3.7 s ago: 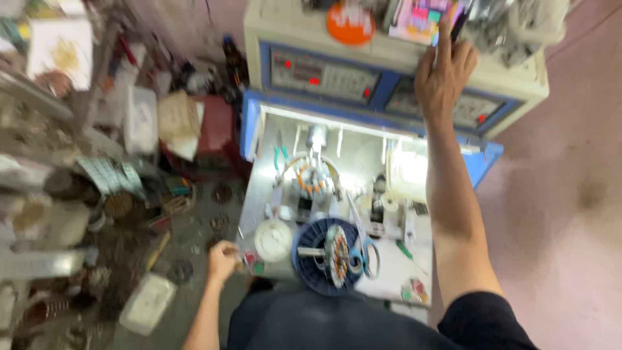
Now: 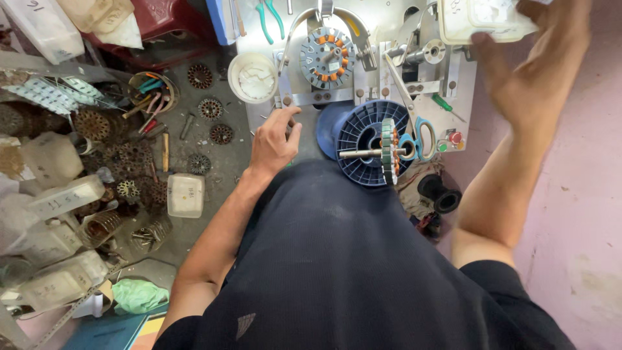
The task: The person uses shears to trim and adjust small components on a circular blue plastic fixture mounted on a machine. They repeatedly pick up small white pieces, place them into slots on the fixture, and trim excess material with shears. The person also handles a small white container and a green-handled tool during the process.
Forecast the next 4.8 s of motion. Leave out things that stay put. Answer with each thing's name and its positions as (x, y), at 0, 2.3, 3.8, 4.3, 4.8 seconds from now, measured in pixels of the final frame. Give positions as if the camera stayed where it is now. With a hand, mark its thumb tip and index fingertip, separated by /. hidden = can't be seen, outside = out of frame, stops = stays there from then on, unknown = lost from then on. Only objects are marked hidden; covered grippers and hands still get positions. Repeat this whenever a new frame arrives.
blue-handled shears: (411, 117) (258, 115) (294, 148) stops
left hand: (298, 125)/(298, 110) (266, 107)/(279, 111) unknown

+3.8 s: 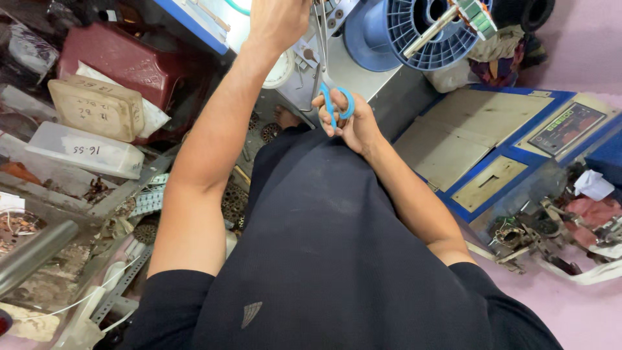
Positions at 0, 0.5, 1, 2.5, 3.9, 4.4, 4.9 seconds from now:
blue-handled shears: (326, 78) (321, 75) (324, 74) (330, 60) (386, 97) (473, 73) outside
right hand: (336, 89)/(318, 103) (323, 87)/(311, 96) (317, 88)/(317, 98) (344, 70)/(323, 90) (379, 130)/(378, 127) (460, 93)/(472, 98) outside

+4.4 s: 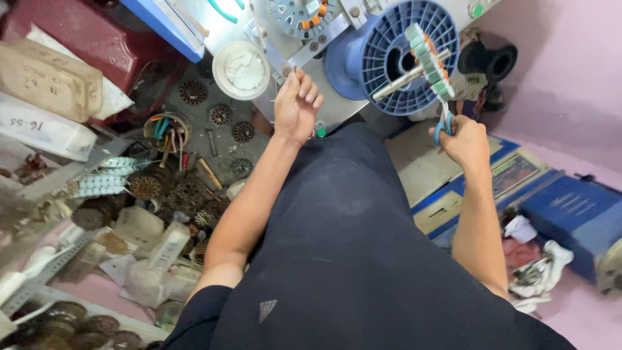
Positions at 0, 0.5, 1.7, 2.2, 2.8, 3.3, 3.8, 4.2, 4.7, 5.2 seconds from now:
blue-handled shears: (445, 113) (469, 12) (474, 13) stops
left hand: (290, 72)/(300, 77) (325, 40)/(328, 46) outside (361, 102)/(342, 86) (337, 67)/(319, 55) (305, 22)/(298, 9) (316, 48)/(305, 50) (314, 37)/(316, 41) outside outside
right hand: (433, 129)/(444, 134) (471, 36)/(485, 26) outside unknown

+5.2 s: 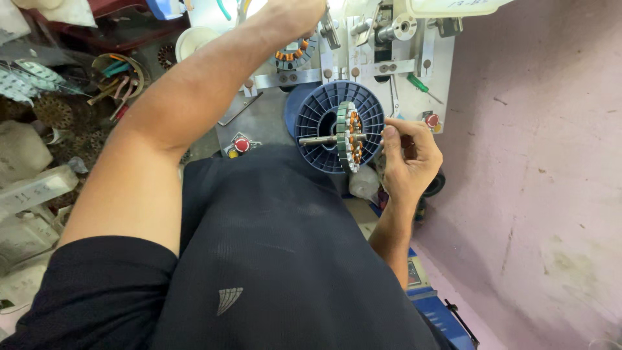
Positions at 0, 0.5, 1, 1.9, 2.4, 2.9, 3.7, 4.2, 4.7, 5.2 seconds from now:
left hand: (317, 18)/(314, 20) (309, 40)/(308, 31) (259, 34)/(257, 13) (282, 17)/(290, 10) outside (275, 22)/(278, 18) (279, 59)/(279, 54) unknown
right hand: (389, 125)/(390, 121) (378, 123)/(380, 117) (378, 118)/(381, 114) (389, 85)/(391, 78) (376, 64)/(378, 53) (376, 21)/(374, 12) outside (353, 14)/(352, 11) outside (315, 81)/(313, 74)

